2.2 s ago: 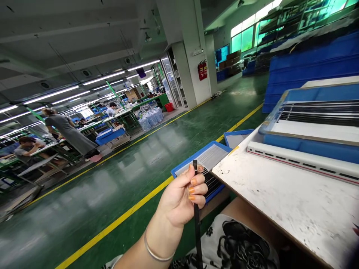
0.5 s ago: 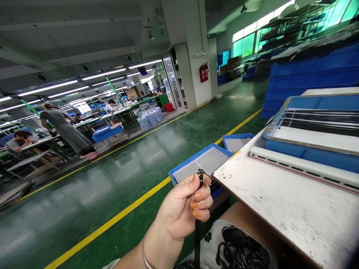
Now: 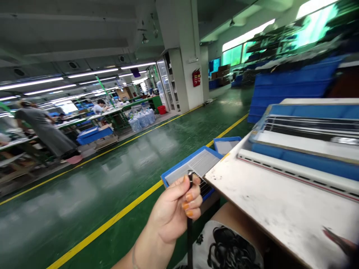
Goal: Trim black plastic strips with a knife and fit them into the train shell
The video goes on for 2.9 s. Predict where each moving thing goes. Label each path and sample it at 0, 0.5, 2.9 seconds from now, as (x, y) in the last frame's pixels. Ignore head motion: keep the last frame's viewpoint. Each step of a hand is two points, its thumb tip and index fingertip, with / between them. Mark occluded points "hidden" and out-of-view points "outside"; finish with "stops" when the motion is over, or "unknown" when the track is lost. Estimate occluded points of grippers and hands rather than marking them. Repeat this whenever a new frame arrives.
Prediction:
white model train shell with red stripe: (297, 176) (297, 176) (272, 198)
thin black plastic strip: (190, 232) (228, 192) (257, 203)
left hand: (189, 177)/(193, 183) (204, 142)/(208, 136) (220, 201)/(220, 181)

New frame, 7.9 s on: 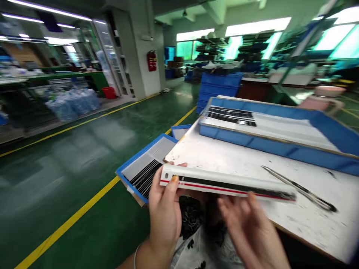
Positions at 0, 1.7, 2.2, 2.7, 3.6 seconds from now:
white model train shell with red stripe: (227, 185) (209, 180) (209, 180) (196, 175) (207, 171)
thin black plastic strip: (233, 187) (209, 181) (209, 180) (196, 175) (207, 171)
right hand: (249, 192)/(242, 196) (277, 187)/(258, 180) (277, 186)/(258, 179) (270, 181)/(259, 176) (279, 181)/(275, 172)

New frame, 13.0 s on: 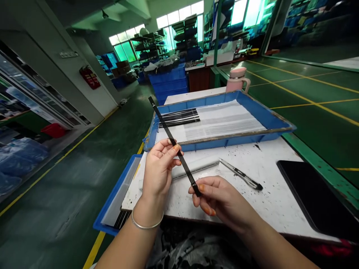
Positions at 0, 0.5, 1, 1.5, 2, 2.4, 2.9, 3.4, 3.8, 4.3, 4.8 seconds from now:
thin black plastic strip: (174, 146) (173, 151) (171, 153) (167, 153) (161, 157) (122, 169) (140, 183) (138, 189) (134, 197) (141, 199) (140, 195)
left hand: (181, 145)/(176, 141) (177, 150)/(173, 146) (174, 152)/(172, 147) (171, 153)/(170, 149) (167, 158)/(162, 154) (156, 173)/(148, 171) (153, 179)/(144, 179) (152, 182)/(144, 180) (151, 185)/(147, 185) (156, 189)/(152, 188) (156, 187)/(152, 186)
right hand: (196, 185)/(189, 195) (195, 186)/(188, 197) (193, 186)/(187, 197) (190, 188)/(184, 198) (193, 186)/(185, 198) (202, 178)/(191, 184) (197, 180)/(190, 171) (192, 174)/(186, 170) (190, 173)/(184, 171) (186, 174)/(180, 172) (184, 178)/(179, 175)

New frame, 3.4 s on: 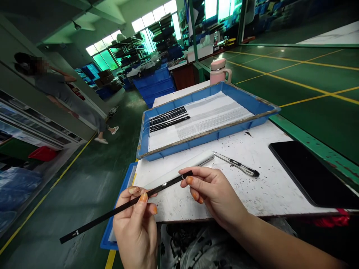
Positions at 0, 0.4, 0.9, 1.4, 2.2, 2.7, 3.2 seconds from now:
thin black plastic strip: (130, 204) (127, 213) (134, 213) (134, 209) (145, 216) (188, 167) (175, 184)
left hand: (146, 191)/(137, 191) (145, 196)/(141, 196) (151, 198)/(147, 198) (151, 196)/(147, 196) (164, 200)/(159, 197) (151, 195)/(146, 183) (147, 202)/(147, 189)
right hand: (185, 176)/(179, 172) (183, 175)/(177, 174) (179, 177)/(173, 176) (178, 182)/(173, 179) (181, 177)/(176, 180) (186, 165)/(187, 171) (168, 191)/(175, 194)

